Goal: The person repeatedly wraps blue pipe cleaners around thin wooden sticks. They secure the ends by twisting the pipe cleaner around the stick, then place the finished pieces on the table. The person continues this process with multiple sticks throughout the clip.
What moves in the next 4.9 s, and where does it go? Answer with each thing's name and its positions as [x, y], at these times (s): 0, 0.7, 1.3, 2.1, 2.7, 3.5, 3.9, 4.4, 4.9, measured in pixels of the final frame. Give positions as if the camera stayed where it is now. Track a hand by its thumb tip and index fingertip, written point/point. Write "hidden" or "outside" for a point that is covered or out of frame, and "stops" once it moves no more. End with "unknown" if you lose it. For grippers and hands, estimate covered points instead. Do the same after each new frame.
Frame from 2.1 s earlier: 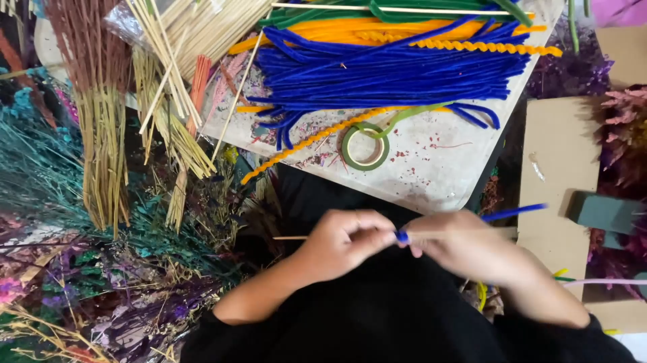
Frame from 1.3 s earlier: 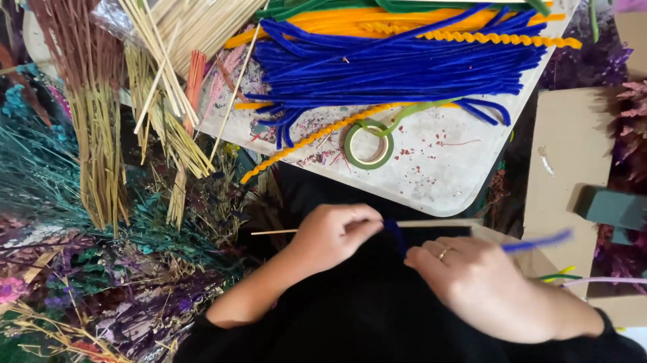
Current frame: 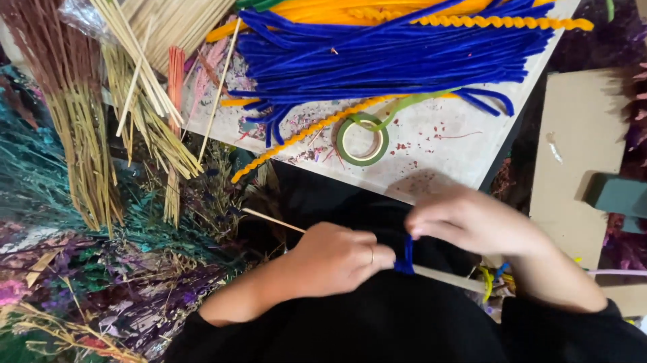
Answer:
thin wooden stick: [366, 252] [340, 209] [346, 208] [359, 243] [349, 216] [366, 236] [359, 216] [342, 214] [321, 213]
blue pipe cleaner: [408, 252] [395, 228] [381, 209] [396, 242] [392, 213] [396, 233] [395, 211] [378, 210] [369, 203]
left hand: [382, 258]/[392, 263] [362, 207]/[365, 201] [346, 209]/[351, 201] [368, 244]/[367, 250] [367, 219]/[368, 220] [369, 238]/[377, 235] [366, 217]/[372, 213] [346, 214]/[354, 209] [339, 208]/[347, 204]
right hand: [413, 237]/[413, 240] [406, 246]/[415, 251] [400, 239]/[404, 241] [418, 229]/[410, 225] [424, 232]/[425, 227] [391, 202]/[394, 222] [420, 232]/[418, 230] [408, 240]/[411, 233] [397, 220]/[412, 225]

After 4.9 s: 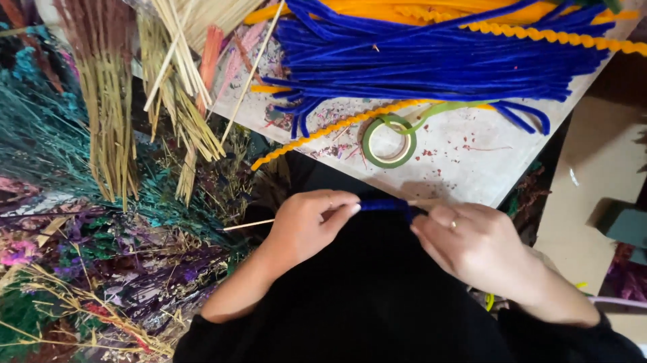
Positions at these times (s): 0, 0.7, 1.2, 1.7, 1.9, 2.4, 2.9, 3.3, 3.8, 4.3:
thin wooden stick: [336, 209] [346, 211] [340, 222] [338, 208] [361, 217] [335, 224] [375, 216] [382, 250] [372, 231] [391, 231]
blue pipe cleaner: [386, 205] [386, 204] [390, 220] [393, 199] [397, 214] [395, 217] [402, 209] [415, 249] [403, 224] [415, 229]
left hand: [355, 206]/[363, 203] [353, 211]/[360, 205] [361, 223]/[366, 220] [357, 205]/[362, 205] [365, 219]/[371, 216] [361, 222]/[365, 221] [371, 216]/[379, 214] [381, 247]/[389, 250] [378, 230]/[388, 232] [406, 227]/[408, 227]
right hand: [413, 225]/[427, 232] [415, 216]/[425, 221] [426, 216]/[434, 217] [427, 214]/[428, 208] [424, 219]/[424, 216] [430, 214]/[439, 223] [429, 204]/[437, 205] [441, 246]/[442, 249] [424, 219]/[426, 215] [422, 230]/[421, 224]

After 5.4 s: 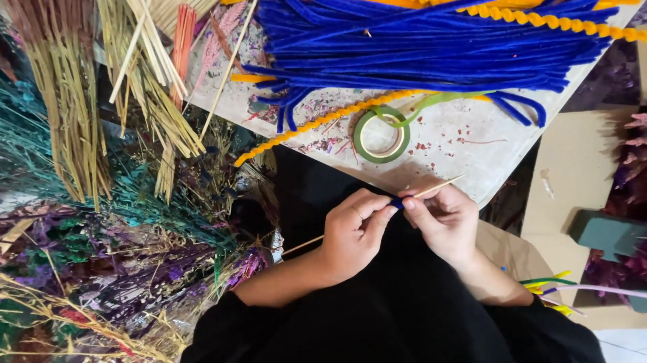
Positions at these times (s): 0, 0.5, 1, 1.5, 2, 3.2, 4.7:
thin wooden stick: [374, 214] [395, 211] [395, 216] [334, 237] [337, 189] [379, 188] [384, 240]
blue pipe cleaner: [396, 203] [435, 197] [434, 197] [518, 164] hidden [443, 136] [443, 136]
blue pipe cleaner: hidden hidden hidden hidden hidden [442, 226] [555, 232]
left hand: [392, 203]/[395, 203] [384, 214]/[391, 226] [384, 224]/[384, 246] [343, 239]/[340, 258] [315, 205]/[333, 200] [370, 193]/[350, 216] [413, 250]/[404, 249]
right hand: [404, 199]/[403, 194] [425, 213]/[431, 180] [414, 208]/[412, 201] [491, 180]/[489, 176] [403, 93]/[421, 75] [433, 237]/[425, 204] [434, 253]/[446, 253]

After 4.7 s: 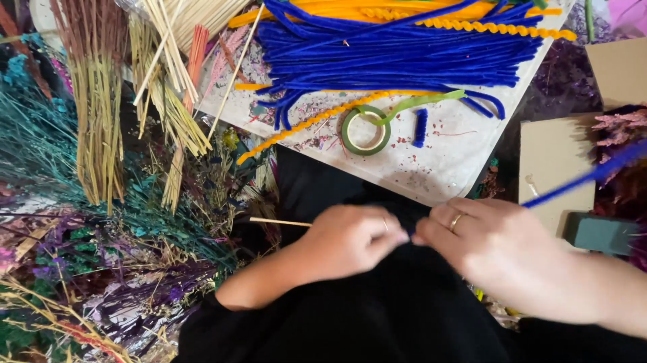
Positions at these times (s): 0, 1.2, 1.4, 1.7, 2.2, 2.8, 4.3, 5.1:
thin wooden stick: [376, 232] [373, 236] [372, 199] [362, 252] [369, 252] [362, 225] [353, 227] [368, 245]
blue pipe cleaner: [526, 206] [470, 209] [472, 233] [413, 240] [411, 239] [402, 251] [395, 240] [398, 244]
left hand: [404, 237]/[396, 241] [395, 243]/[393, 247] [383, 199]/[387, 196] [390, 262]/[390, 266] [390, 257]/[395, 260] [373, 223]/[377, 223] [364, 226]/[368, 227] [381, 246]/[386, 247]
right hand: [423, 238]/[434, 237] [426, 234]/[428, 234] [415, 238]/[420, 237] [421, 238]/[421, 241] [421, 231]/[426, 240] [410, 264]/[416, 259] [402, 256]/[416, 256] [394, 243]/[409, 249]

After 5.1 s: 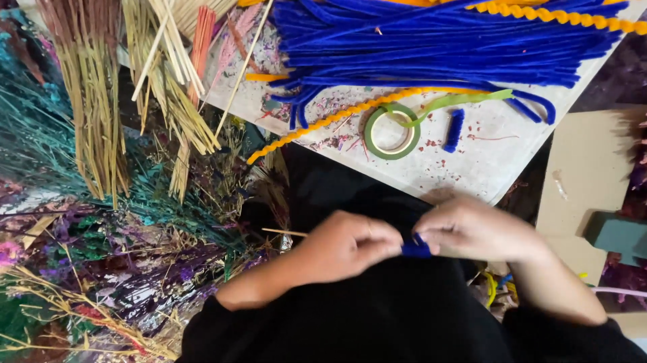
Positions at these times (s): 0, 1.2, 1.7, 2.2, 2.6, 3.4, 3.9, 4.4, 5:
thin wooden stick: [384, 247] [369, 236] [351, 221] [342, 216] [349, 215] [376, 231] [363, 204] [352, 190] [357, 204]
blue pipe cleaner: [417, 248] [396, 234] [389, 216] [390, 210] [394, 213] [418, 236] [407, 200] [407, 177] [413, 206]
left hand: [398, 250]/[403, 249] [378, 236]/[383, 235] [367, 223]/[372, 222] [357, 216]/[361, 212] [367, 214]/[371, 211] [386, 235]/[393, 233] [376, 202]/[381, 199] [371, 185]/[378, 178] [380, 207]/[384, 204]
right hand: [412, 247]/[426, 252] [390, 223]/[387, 224] [407, 226]/[387, 218] [415, 243]/[415, 240] [422, 243]/[429, 247] [434, 245]/[427, 241] [438, 209]/[447, 214] [446, 199]/[440, 180] [443, 232]/[457, 237]

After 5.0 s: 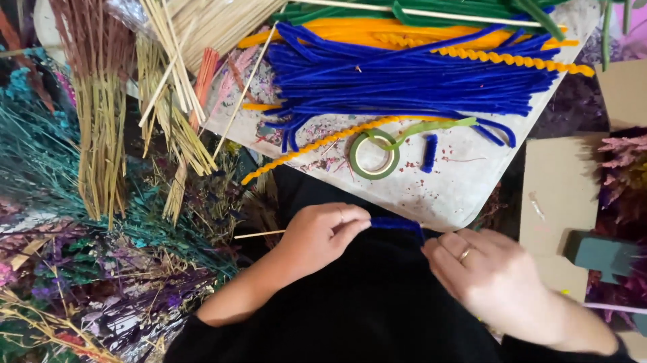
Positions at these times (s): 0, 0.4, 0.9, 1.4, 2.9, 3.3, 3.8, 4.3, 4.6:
thin wooden stick: [346, 224] [342, 233] [344, 244] [313, 240] [364, 258] [368, 248] [371, 252] [381, 238] [388, 231]
blue pipe cleaner: [398, 224] [391, 229] [376, 235] [371, 227] [393, 247] [391, 241] [389, 246] [409, 222] [416, 216]
left hand: [367, 226]/[371, 223] [366, 232]/[369, 241] [349, 241]/[353, 248] [344, 230]/[334, 244] [372, 254]/[376, 256] [375, 243]/[380, 243] [382, 248]/[383, 248] [397, 242]/[397, 232] [391, 232]/[397, 244]
right hand: [427, 248]/[440, 253] [416, 222]/[423, 228] [390, 218]/[388, 225] [401, 228]/[414, 234] [413, 242]/[410, 234] [404, 237]/[403, 233] [398, 245]/[395, 238] [427, 214]/[415, 211] [397, 230]/[398, 216]

